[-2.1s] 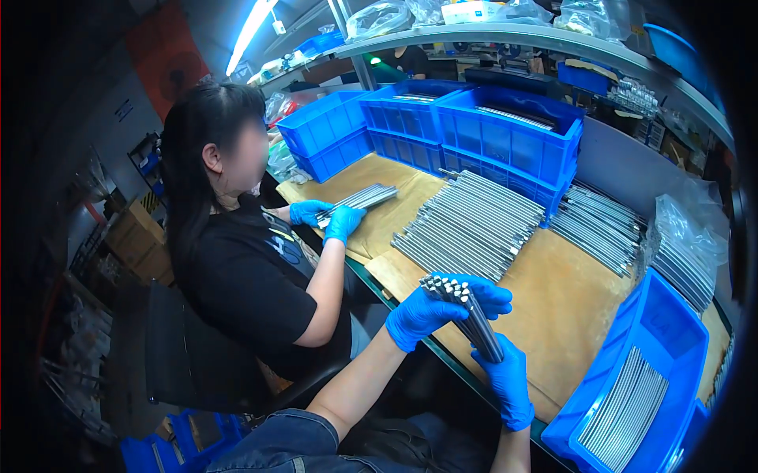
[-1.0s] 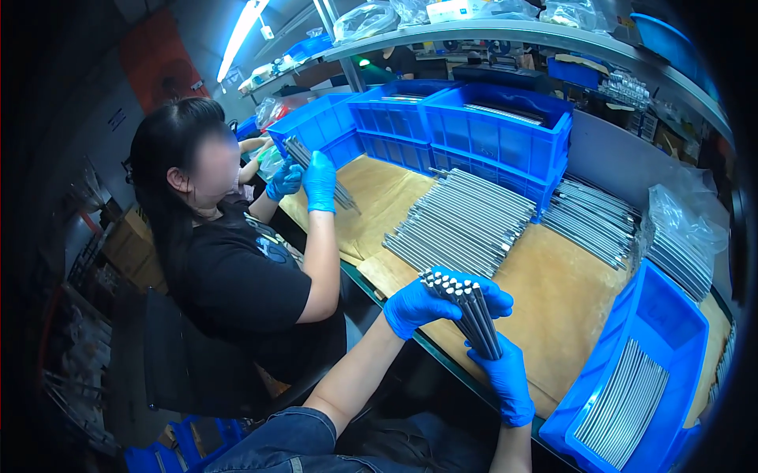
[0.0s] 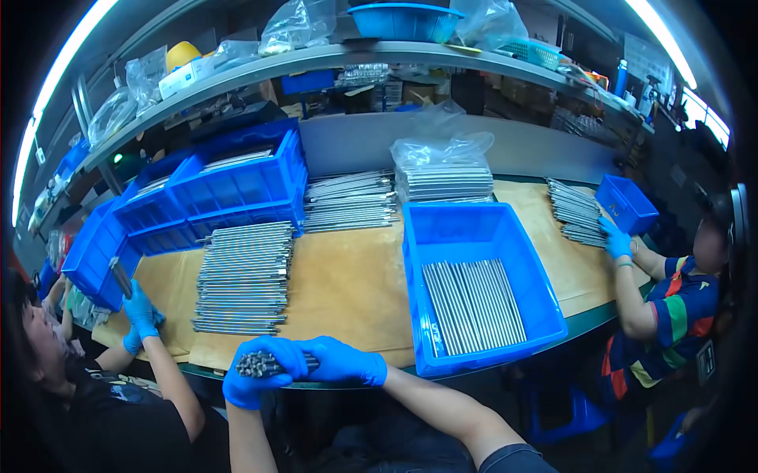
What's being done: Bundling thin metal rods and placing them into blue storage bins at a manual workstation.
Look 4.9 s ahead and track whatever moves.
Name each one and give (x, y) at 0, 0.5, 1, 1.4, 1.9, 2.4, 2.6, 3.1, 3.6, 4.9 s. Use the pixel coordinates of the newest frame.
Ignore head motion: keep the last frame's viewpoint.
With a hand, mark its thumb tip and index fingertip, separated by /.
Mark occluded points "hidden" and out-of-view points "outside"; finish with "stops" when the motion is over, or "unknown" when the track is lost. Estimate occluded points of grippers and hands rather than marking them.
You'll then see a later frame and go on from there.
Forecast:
bundle of thin metal rods: (280, 363) (352, 263) (492, 281) (480, 297) (499, 296) hidden hidden hidden hidden hidden
blue plastic bin marked AJ: (476, 290) (476, 290) (476, 290) (476, 290) (476, 290) (476, 290) (472, 289) (480, 291) (481, 306) (495, 285)
left hand: (289, 386)/(284, 371) (269, 324)/(276, 310) (300, 343)/(298, 339) (297, 346)/(296, 342) (295, 347)/(295, 343) (291, 347)/(292, 343) (290, 345)/(292, 342) (286, 342)/(289, 340) (367, 260)/(350, 243) (403, 295)/(402, 289)
right hand: (293, 376)/(283, 357) (332, 299)/(339, 290) (480, 286)/(481, 293) (469, 301)/(473, 311) (485, 298)/(504, 304) (445, 328)/(462, 320) (417, 360)/(433, 339) (436, 357)/(434, 338) (462, 387)/(457, 363) (568, 328)/(571, 323)

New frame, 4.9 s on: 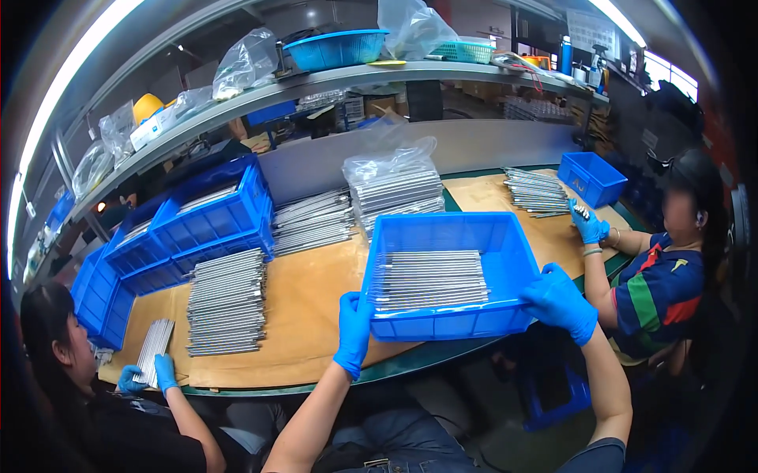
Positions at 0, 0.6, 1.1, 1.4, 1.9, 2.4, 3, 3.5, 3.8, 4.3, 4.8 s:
blue plastic bin marked AJ: (447, 278) (496, 261) (485, 254) (487, 247) (476, 249) stops
bundle of thin metal rods: hidden hidden hidden hidden hidden (314, 240) (321, 256) (321, 257) (320, 259) (323, 287) (310, 303)
left hand: (365, 300)/(365, 295) (448, 295)/(433, 271) (456, 300)/(425, 279) (454, 293)/(442, 275) (287, 336)/(280, 329) (289, 339)/(286, 336) (293, 336)/(289, 333) (295, 336)/(292, 336) (293, 334)/(290, 335) (293, 310)/(287, 305) (320, 298)/(321, 271)
right hand: (528, 307)/(528, 302) (567, 276)/(565, 271) (559, 270)/(551, 262) (565, 272)/(554, 253) (416, 241)/(404, 227) (310, 249)/(315, 231) (320, 265)/(328, 246) (328, 263)/(329, 252) (328, 260)/(329, 253) (327, 296)/(326, 296) (319, 328)/(305, 312)

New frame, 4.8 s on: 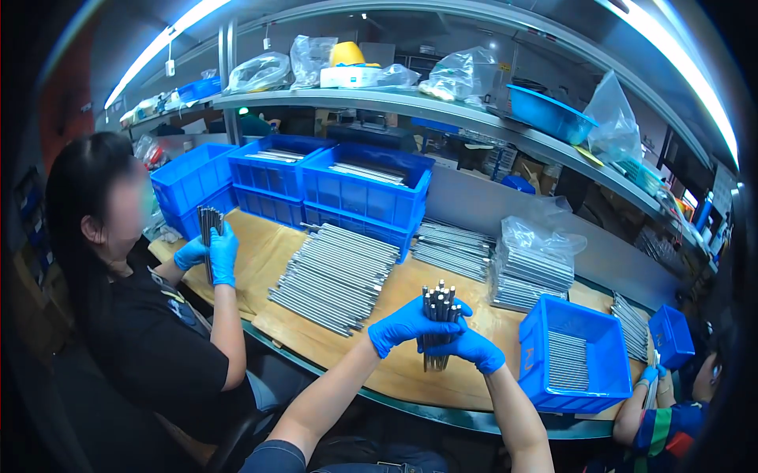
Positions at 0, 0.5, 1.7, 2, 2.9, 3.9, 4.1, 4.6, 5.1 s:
bundle of thin metal rods: (438, 328) (449, 332) (429, 414) (424, 415) (417, 416) (411, 413) stops
left hand: (457, 331)/(468, 308) (471, 339)/(476, 318) (430, 431)/(437, 438) (428, 429)/(436, 434) (408, 428)/(417, 430) (405, 425)/(410, 424) stops
right hand: (428, 351)/(422, 330) (420, 364)/(420, 352) (410, 442)/(406, 442) (405, 446)/(392, 443) (411, 459)/(400, 447) (411, 452)/(401, 442) stops

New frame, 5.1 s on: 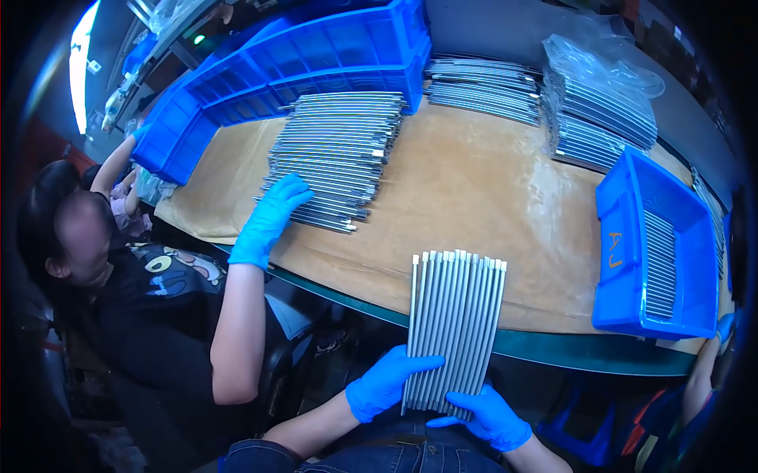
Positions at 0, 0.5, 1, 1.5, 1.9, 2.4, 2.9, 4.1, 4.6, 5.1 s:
left hand: (439, 359)/(449, 352) (439, 357)/(450, 352) (437, 361)/(447, 353) (437, 364)/(444, 353) (438, 364)/(444, 354) (438, 364)/(446, 352) (420, 358)/(438, 348) (446, 366)/(476, 351) stops
right hand: (450, 395)/(442, 373) (456, 395)/(445, 374) (447, 399)/(441, 375) (452, 402)/(440, 384) (453, 399)/(442, 384) (452, 401)/(443, 385) (454, 395)/(439, 388) (502, 349)/(486, 330) (506, 322)/(489, 296) (475, 291)/(476, 262)

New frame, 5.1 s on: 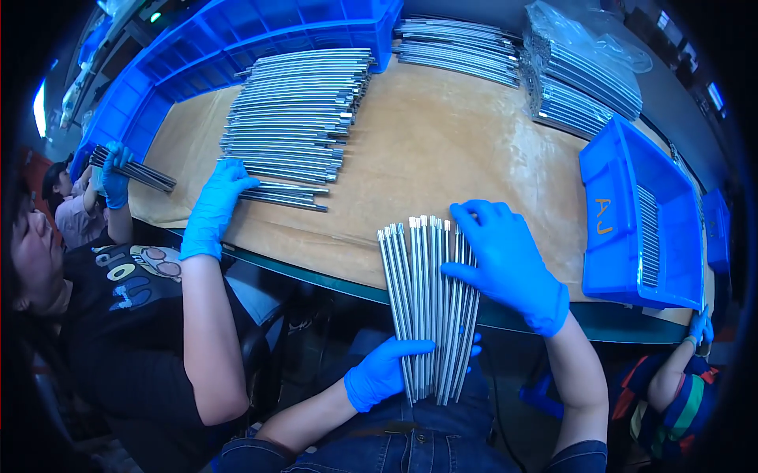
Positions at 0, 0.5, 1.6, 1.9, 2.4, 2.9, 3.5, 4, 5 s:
single thin metal rod: hidden (455, 299) (192, 185) (190, 183) (196, 180) (199, 180) (203, 179) hidden hidden
left hand: (436, 344)/(464, 323) (436, 341)/(471, 321) (447, 321)/(482, 321) (446, 323)/(482, 326) (438, 330)/(478, 332) (442, 325)/(480, 326) (436, 328)/(475, 330) (433, 335)/(472, 321) (418, 333)/(435, 318)
right hand: (459, 257)/(459, 226) (447, 238)/(459, 219) (253, 127)/(244, 138) (241, 139)/(236, 147) (243, 139)/(235, 149) unknown

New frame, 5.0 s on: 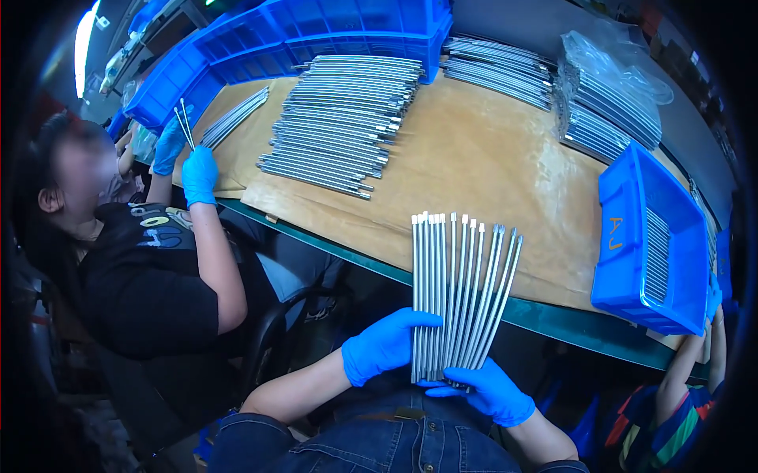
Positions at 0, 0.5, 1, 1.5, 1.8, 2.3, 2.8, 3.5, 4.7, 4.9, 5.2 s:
bundle of thin metal rods: (457, 299) (458, 291) (456, 291) (452, 289) (453, 286) (449, 289) (447, 288) (451, 290) (445, 143) (503, 137) (565, 175)
left hand: (438, 319)/(454, 310) (438, 312)/(457, 304) (440, 325)/(451, 318) (440, 328)/(451, 317) (451, 329)/(457, 316) (437, 327)/(451, 314) (445, 329)/(450, 315) (444, 324)/(462, 316) (392, 192)/(452, 202) (393, 193)/(444, 189) (480, 207)/(477, 143)
right hand: (449, 369)/(434, 351) (435, 357)/(420, 346) (442, 359)/(432, 338) (450, 358)/(438, 343) (447, 360)/(435, 344) (459, 359)/(447, 345) (449, 359)/(445, 344) (439, 360)/(429, 345) (440, 197)/(436, 182) (480, 159)/(483, 146) (524, 184)/(529, 165)

